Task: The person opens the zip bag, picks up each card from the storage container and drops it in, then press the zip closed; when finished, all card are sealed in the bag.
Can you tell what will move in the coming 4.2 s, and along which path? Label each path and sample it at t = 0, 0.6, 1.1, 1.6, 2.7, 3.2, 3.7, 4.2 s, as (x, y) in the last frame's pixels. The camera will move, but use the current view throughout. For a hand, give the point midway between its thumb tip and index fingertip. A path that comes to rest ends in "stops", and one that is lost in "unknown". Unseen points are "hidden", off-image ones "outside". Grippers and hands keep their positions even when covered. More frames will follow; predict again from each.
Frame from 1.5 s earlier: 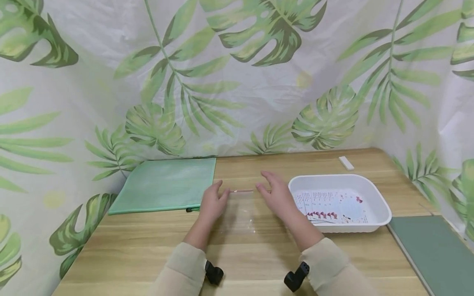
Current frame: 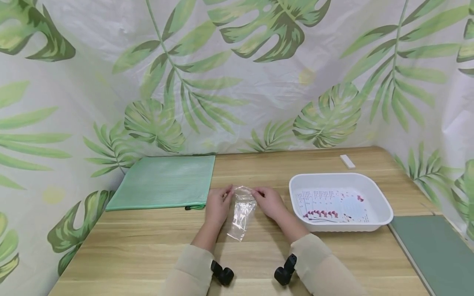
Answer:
clear plastic zip bag: (241, 213) (244, 212) (244, 210) (245, 207) (248, 207) (248, 205) (251, 206) (253, 205)
left hand: (225, 187) (232, 187) (236, 191) (239, 189) (242, 186) (246, 188) (247, 190) (243, 190)
right hand: (243, 190) (245, 194) (245, 202) (245, 202) (248, 202) (246, 201) (249, 203) (255, 200)

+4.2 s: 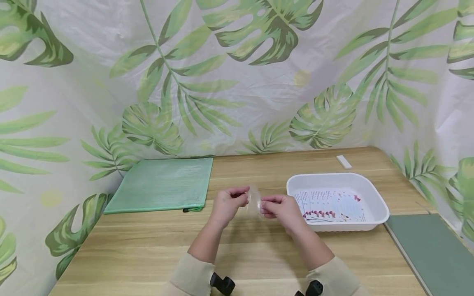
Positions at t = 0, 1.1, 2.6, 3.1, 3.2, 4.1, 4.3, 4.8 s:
left hand: (240, 191) (250, 198) (251, 203) (247, 204) stops
right hand: (252, 201) (254, 202) (257, 205) (257, 206) (257, 205) (326, 189) (330, 194) (327, 194)

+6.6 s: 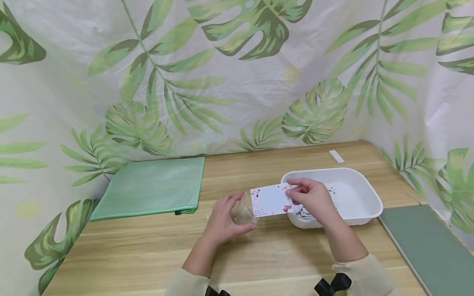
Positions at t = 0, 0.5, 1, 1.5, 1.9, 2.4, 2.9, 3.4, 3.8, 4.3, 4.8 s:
white floral card: (271, 200) (264, 207) (254, 208) (245, 212) (242, 213) stops
white floral card: (329, 203) (329, 203) (329, 203) (329, 203) (329, 203) (329, 203) (335, 204) (334, 203) (334, 199) (315, 183) (279, 193)
right hand: (278, 186) (268, 192) (259, 199) (246, 205) (245, 205) (300, 180) (319, 191) (320, 191) (325, 184) (320, 170) (290, 181)

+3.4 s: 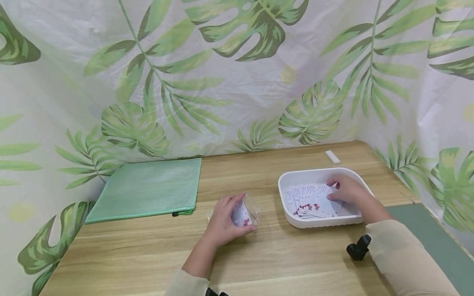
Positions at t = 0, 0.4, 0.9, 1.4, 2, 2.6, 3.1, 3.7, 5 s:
white floral card: (330, 202) (331, 198) (313, 183) (278, 193) (271, 201) (269, 201) (260, 205) (244, 211) (239, 214)
right hand: (317, 191) (322, 184) (317, 170) (287, 181) (278, 189) (277, 188) (263, 193) (247, 202) (301, 182)

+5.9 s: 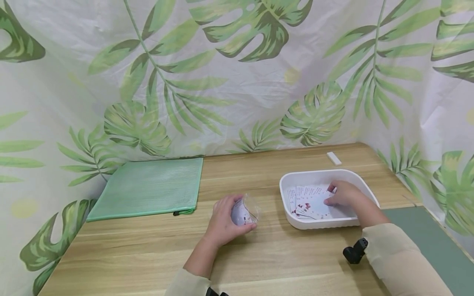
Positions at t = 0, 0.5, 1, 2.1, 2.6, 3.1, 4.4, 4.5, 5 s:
white floral card: (321, 205) (320, 199) (312, 185) (269, 200) (256, 205) (245, 210) (241, 214) stops
right hand: (317, 197) (321, 189) (317, 177) (279, 195) (262, 199) (248, 206) (291, 183) (297, 183) (303, 193)

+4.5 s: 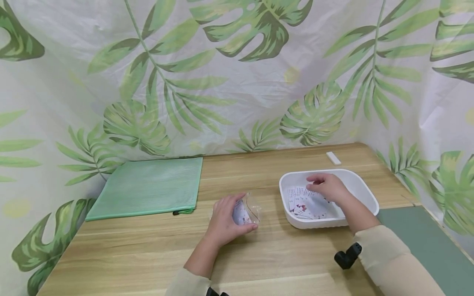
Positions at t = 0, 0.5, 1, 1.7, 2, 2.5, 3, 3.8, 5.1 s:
white floral card: (316, 206) (317, 206) (318, 205) (319, 203) (320, 198) (310, 188) (288, 189) (270, 203) (246, 211)
right hand: (296, 183) (303, 192) (305, 191) (306, 188) (308, 180) (307, 170) (294, 175) (274, 189) (247, 202)

